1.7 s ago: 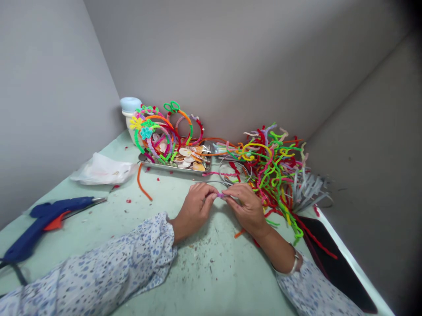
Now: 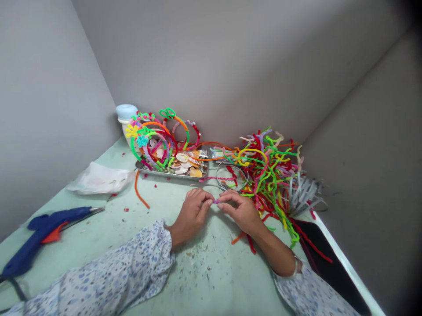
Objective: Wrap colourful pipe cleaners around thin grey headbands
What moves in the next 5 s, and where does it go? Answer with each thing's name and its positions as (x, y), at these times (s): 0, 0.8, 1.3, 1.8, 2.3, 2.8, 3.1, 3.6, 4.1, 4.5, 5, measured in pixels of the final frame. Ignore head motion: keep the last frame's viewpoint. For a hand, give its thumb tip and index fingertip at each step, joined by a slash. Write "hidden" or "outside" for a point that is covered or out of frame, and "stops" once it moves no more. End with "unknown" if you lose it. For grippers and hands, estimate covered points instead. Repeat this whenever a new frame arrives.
grey headband partly wrapped in green and purple: (216, 201) (221, 186) (224, 187) (221, 191) (219, 198) (224, 209) (225, 210) (222, 211) (222, 210) (224, 211) (222, 214)
left hand: (212, 200)/(215, 204) (197, 188)/(198, 176) (204, 189)/(207, 184) (194, 190)/(199, 177) (210, 202)/(214, 202) (222, 216)/(223, 213) (221, 214)/(222, 217) (219, 215)/(221, 218) (217, 214)/(218, 218) (220, 216)/(222, 217) (220, 219)/(220, 220)
right hand: (219, 205)/(218, 202) (232, 192)/(230, 190) (239, 188)/(235, 187) unknown

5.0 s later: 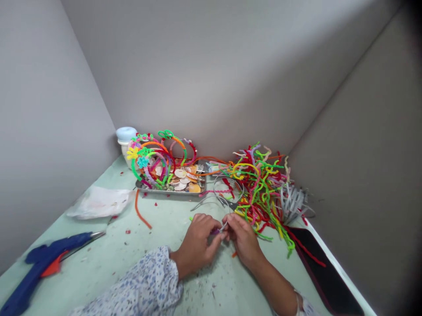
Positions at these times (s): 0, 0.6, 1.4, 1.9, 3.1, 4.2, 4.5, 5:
grey headband partly wrapped in green and purple: (222, 228) (221, 226) (223, 225) (222, 226) (222, 226) (217, 222) (219, 223) (230, 233)
left hand: (221, 234)/(221, 234) (213, 231)/(218, 221) (210, 227)/(216, 221) (217, 228)/(219, 232) (217, 231)/(220, 232) (214, 227)/(218, 225) (217, 229)/(221, 224) (222, 239)/(230, 235)
right hand: (229, 215)/(224, 222) (230, 214)/(225, 221) (231, 213)/(226, 220) (227, 217)/(222, 224) (225, 216)/(224, 224) (264, 201)/(260, 200) (262, 208)/(261, 204) (275, 204)/(273, 204)

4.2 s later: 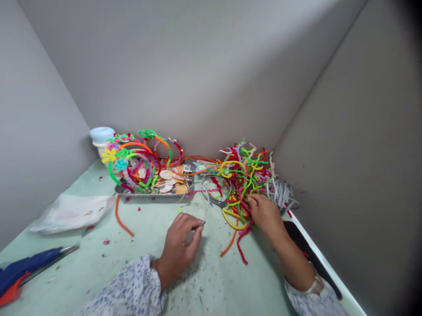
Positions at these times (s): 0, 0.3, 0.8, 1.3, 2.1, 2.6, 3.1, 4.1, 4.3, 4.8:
grey headband partly wrapped in green and purple: (203, 223) (205, 224) (217, 233) (213, 227) (214, 228) (218, 232) (220, 233) (213, 233) (213, 236) (213, 237)
left hand: (201, 228)/(205, 226) (203, 231)/(208, 225) (209, 240)/(217, 235) (205, 236)/(213, 230) (206, 235)/(213, 231) (208, 237)/(217, 234) (210, 239)/(217, 238) (188, 226)/(197, 214) (198, 231)/(206, 224) (208, 239)/(212, 240)
right hand: (251, 198)/(247, 196) (250, 204)/(249, 200) (261, 200)/(260, 200) (264, 197)/(261, 193) (255, 200)/(252, 202) (230, 202)/(228, 212) (225, 208)/(226, 216) (226, 204)/(226, 211) (224, 206)/(225, 214) (217, 187)/(212, 182)

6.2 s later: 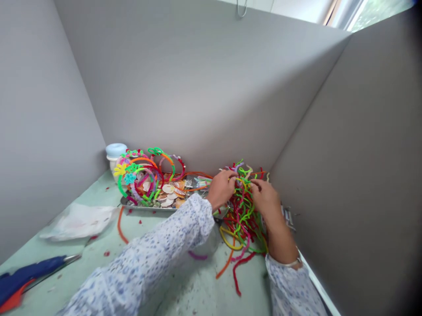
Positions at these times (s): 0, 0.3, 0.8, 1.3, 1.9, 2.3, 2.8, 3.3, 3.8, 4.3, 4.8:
pale yellow pipe cleaner: hidden (272, 185) (269, 187) (269, 171) (270, 180) (268, 183) (282, 168) (284, 176) (240, 211) (233, 225) (234, 224)
left hand: (235, 178)/(240, 177) (244, 178)/(247, 177) (230, 195)/(234, 193) (251, 187)/(254, 176) (236, 189)/(240, 179) (235, 190)/(239, 182) (237, 194)/(241, 184) (235, 185)/(240, 187) (216, 244)/(216, 244) (208, 259)/(210, 259) (208, 256)/(210, 250)
right hand: (253, 185)/(250, 182) (246, 191)/(241, 190) (270, 188)/(268, 190) (265, 173)/(263, 176) (266, 173)/(263, 173) (267, 179)/(264, 180) (284, 163)/(289, 159) (286, 170)/(289, 169) (239, 209)/(241, 211) (239, 218)/(235, 222) (239, 217)/(234, 219)

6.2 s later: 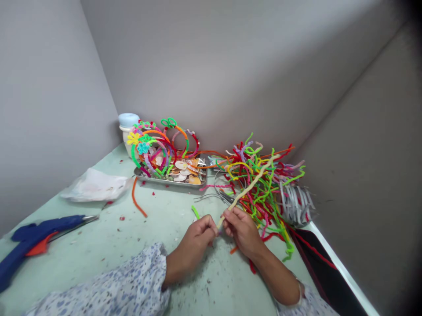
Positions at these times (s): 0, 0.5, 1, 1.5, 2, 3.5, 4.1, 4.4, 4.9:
pale yellow pipe cleaner: (245, 191) (242, 190) (240, 188) (235, 185) (241, 192) (233, 203) (233, 203) (235, 201) (241, 190)
left hand: (216, 231)/(214, 237) (223, 228)/(221, 238) (223, 232)/(219, 237) (220, 236)/(215, 245) (222, 225)/(223, 239) (224, 226)/(224, 236) (229, 232)/(221, 238) (229, 232)/(224, 234) (226, 233)/(223, 235)
right hand: (225, 211)/(224, 220) (223, 212)/(224, 223) (223, 211)/(225, 223) (223, 212)/(226, 223) (226, 209)/(226, 218) (226, 213)/(226, 220) (227, 212)/(226, 219) (228, 210)/(225, 214) (232, 207)/(232, 214)

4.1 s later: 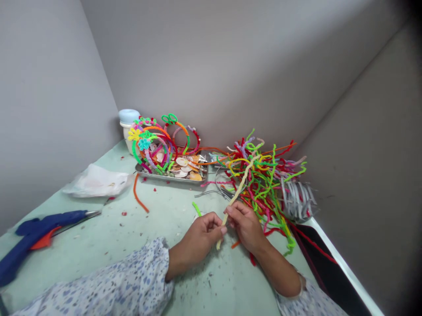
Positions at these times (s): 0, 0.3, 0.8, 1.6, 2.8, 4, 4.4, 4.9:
pale yellow pipe cleaner: (234, 198) (236, 197) (242, 186) (246, 184) (246, 188) (241, 192) (246, 193) (246, 198)
left hand: (230, 227)/(222, 233) (230, 227)/(225, 229) (227, 227)/(224, 230) (219, 224)/(223, 231) (223, 223)/(224, 231) (223, 220)/(224, 223) (220, 221)/(220, 231) (224, 224)/(225, 229)
right hand: (228, 207)/(227, 215) (229, 206)/(226, 209) (233, 202)/(233, 209) (236, 201)/(236, 207) (238, 199)/(239, 207) (230, 206)/(231, 213) (233, 203)/(232, 208) (234, 203)/(234, 206)

